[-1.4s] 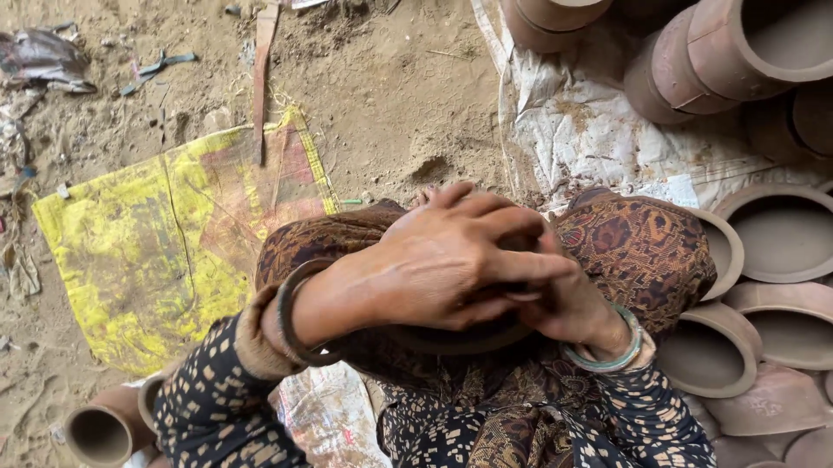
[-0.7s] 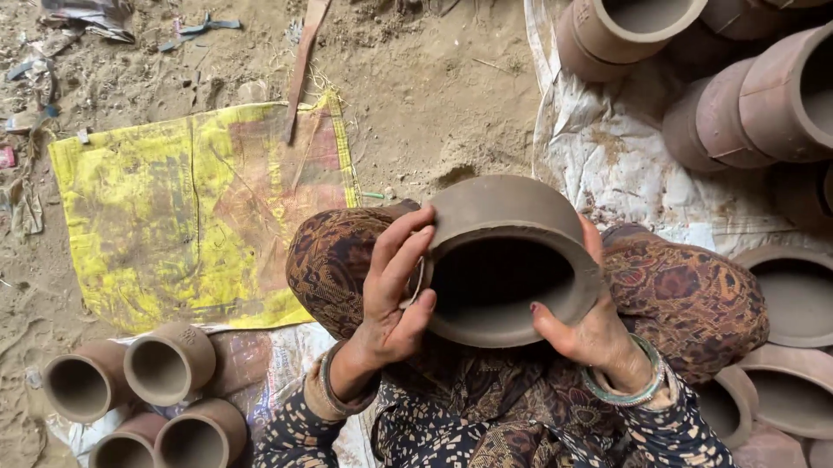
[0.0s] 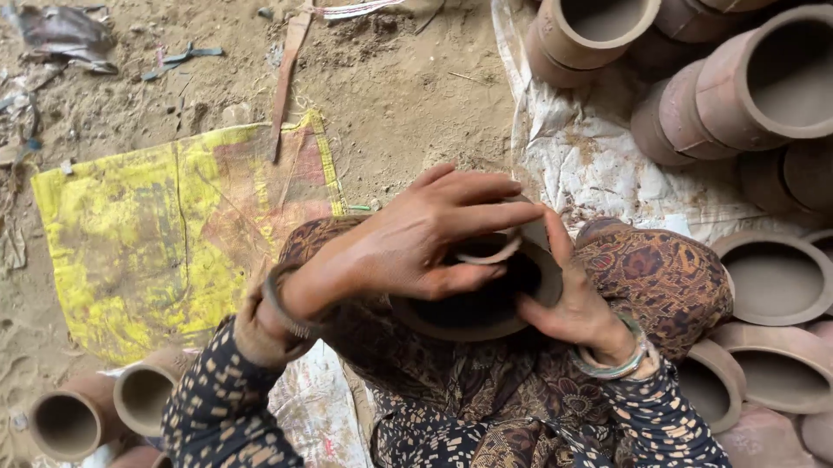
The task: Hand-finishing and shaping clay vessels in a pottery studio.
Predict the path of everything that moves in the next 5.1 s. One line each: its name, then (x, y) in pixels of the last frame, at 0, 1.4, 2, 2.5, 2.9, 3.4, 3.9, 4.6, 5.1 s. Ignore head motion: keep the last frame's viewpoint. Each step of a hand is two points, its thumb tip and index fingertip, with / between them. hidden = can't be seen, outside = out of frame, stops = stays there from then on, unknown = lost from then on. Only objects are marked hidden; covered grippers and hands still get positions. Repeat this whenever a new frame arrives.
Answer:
clay bowl with smoothed sides: (479, 283) (485, 258) (508, 261) (472, 243) (498, 251) (511, 275) (466, 249) (509, 268) (482, 282)
small ring-shaped scraper: (487, 246) (437, 259) (426, 292) (554, 300) (438, 239) (435, 287) (561, 295) (496, 264) (573, 211)
left hand: (492, 275)/(547, 211) (459, 289)/(483, 209) (450, 296)/(437, 242) (544, 314)/(594, 275) (448, 240)/(459, 191) (460, 295)/(469, 244) (546, 304)/(602, 274) (501, 282)/(546, 229) (568, 244)/(629, 180)
right hand: (521, 297)/(548, 214) (527, 291)/(551, 202) (554, 295)/(574, 204) (511, 293)/(506, 247) (536, 264)/(600, 170) (556, 300)/(579, 218) (512, 295)/(506, 252) (528, 286)/(544, 206) (532, 306)/(541, 223)

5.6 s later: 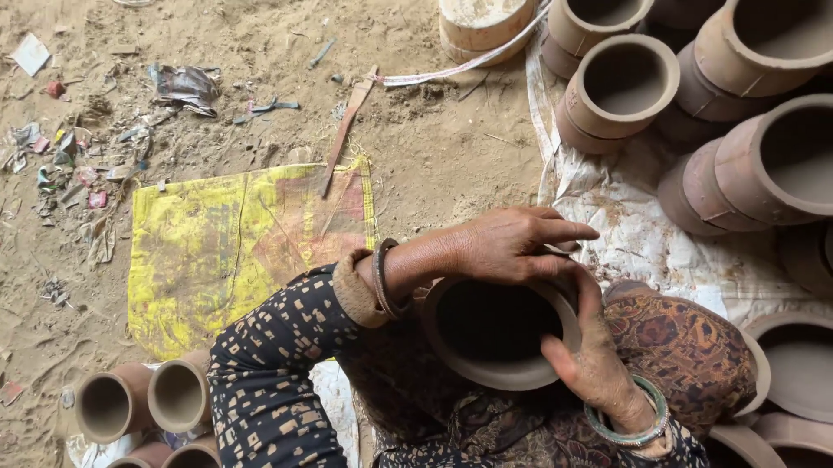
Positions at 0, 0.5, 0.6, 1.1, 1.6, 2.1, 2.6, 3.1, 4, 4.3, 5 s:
clay bowl with smoothed sides: (501, 319) (501, 298) (499, 298) (521, 209) (543, 246) (554, 257) (582, 262) (595, 265) (625, 260) (634, 262) (616, 261)
small ring-shaped scraper: (560, 250) (525, 228) (517, 227) (500, 215) (485, 203) (471, 193) (512, 199) (569, 207) (611, 277) (609, 287) (606, 279)
left hand: (568, 271)/(598, 233) (519, 271)/(558, 217) (500, 264)/(549, 214) (469, 200)/(471, 146) (513, 196)/(499, 176) (481, 164)/(485, 181) (502, 164)/(494, 139) (594, 215)/(584, 170) (627, 320)/(638, 244) (623, 332)/(642, 269) (608, 327)/(648, 276)
right hand: (550, 340)/(576, 261) (545, 317)/(571, 248) (543, 313)/(566, 250) (593, 286)/(649, 243) (523, 299)/(539, 292) (605, 280)/(589, 263) (689, 285)/(639, 253) (677, 280)/(626, 241) (713, 290)/(654, 246) (723, 297)/(673, 248) (706, 297)/(654, 257)

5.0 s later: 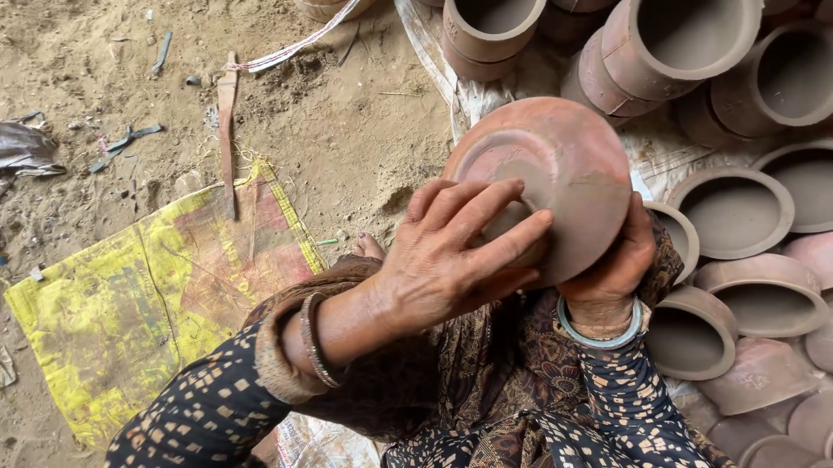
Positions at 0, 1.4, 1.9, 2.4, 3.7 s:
clay bowl with smoothed sides: (540, 189) (642, 105) (824, 401) (737, 450) (713, 402)
small ring-shaped scraper: (508, 227) (455, 235) (391, 154) (387, 159) (433, 191)
left hand: (528, 275)/(543, 215) (436, 249)/(452, 187) (375, 149)/(390, 114) (381, 157)/(398, 110) (421, 205)/(427, 148)
right hand: (634, 201)/(579, 170) (682, 264)/(649, 224) (792, 405)/(814, 389) (756, 437)/(756, 440) (782, 385)/(789, 410)

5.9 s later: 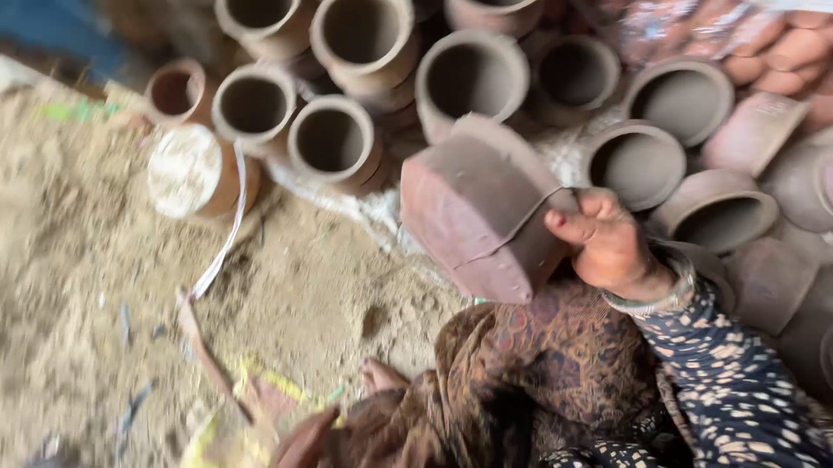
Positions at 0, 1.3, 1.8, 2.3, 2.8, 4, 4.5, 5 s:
small ring-shaped scraper: hidden hidden (310, 418) (345, 391) (386, 361) (334, 398) (336, 368) (397, 385)
clay bowl with rough seam and bumps: (484, 208) (373, 336) (398, 321) (401, 321) (397, 311) (413, 321) (414, 325) (409, 333)
left hand: outside/(323, 427) (423, 400)/(395, 340) (361, 450)/(325, 385) (376, 416)/(353, 362) (412, 388)/(387, 335) (375, 425)/(349, 368) (366, 399)/(306, 312) (427, 400)/(371, 354)
right hand: (573, 224)/(556, 216) (450, 362)/(423, 364) (453, 342)/(419, 330) (459, 332)/(431, 324) (460, 332)/(445, 337) (469, 272)/(430, 270) (469, 269)/(421, 273) (463, 289)/(424, 296)

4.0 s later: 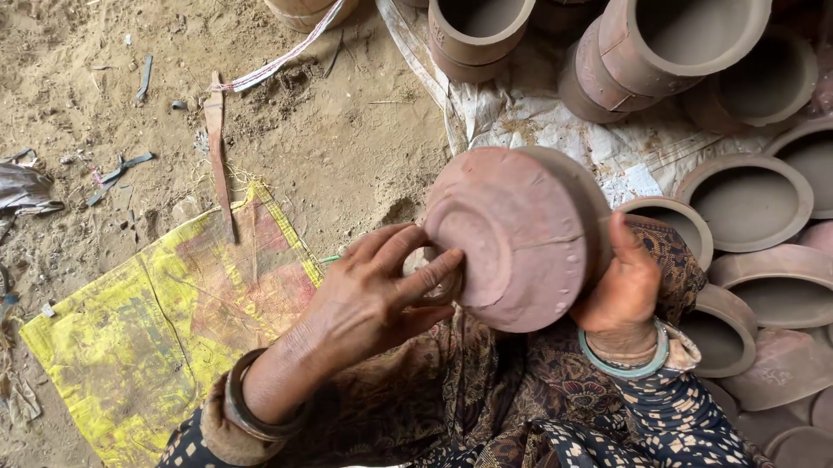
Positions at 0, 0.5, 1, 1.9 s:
small ring-shaped scraper: (432, 273) (476, 243) (514, 291) (483, 291)
clay bowl with rough seam and bumps: (517, 238) (519, 243) (499, 248) (502, 258)
left hand: (457, 318)/(468, 251) (497, 290)/(466, 168) (528, 320)/(511, 248) (501, 316)/(479, 248)
right hand: (621, 215)/(561, 194) (625, 213)/(549, 194) (588, 231)/(530, 220) (573, 243)/(531, 226)

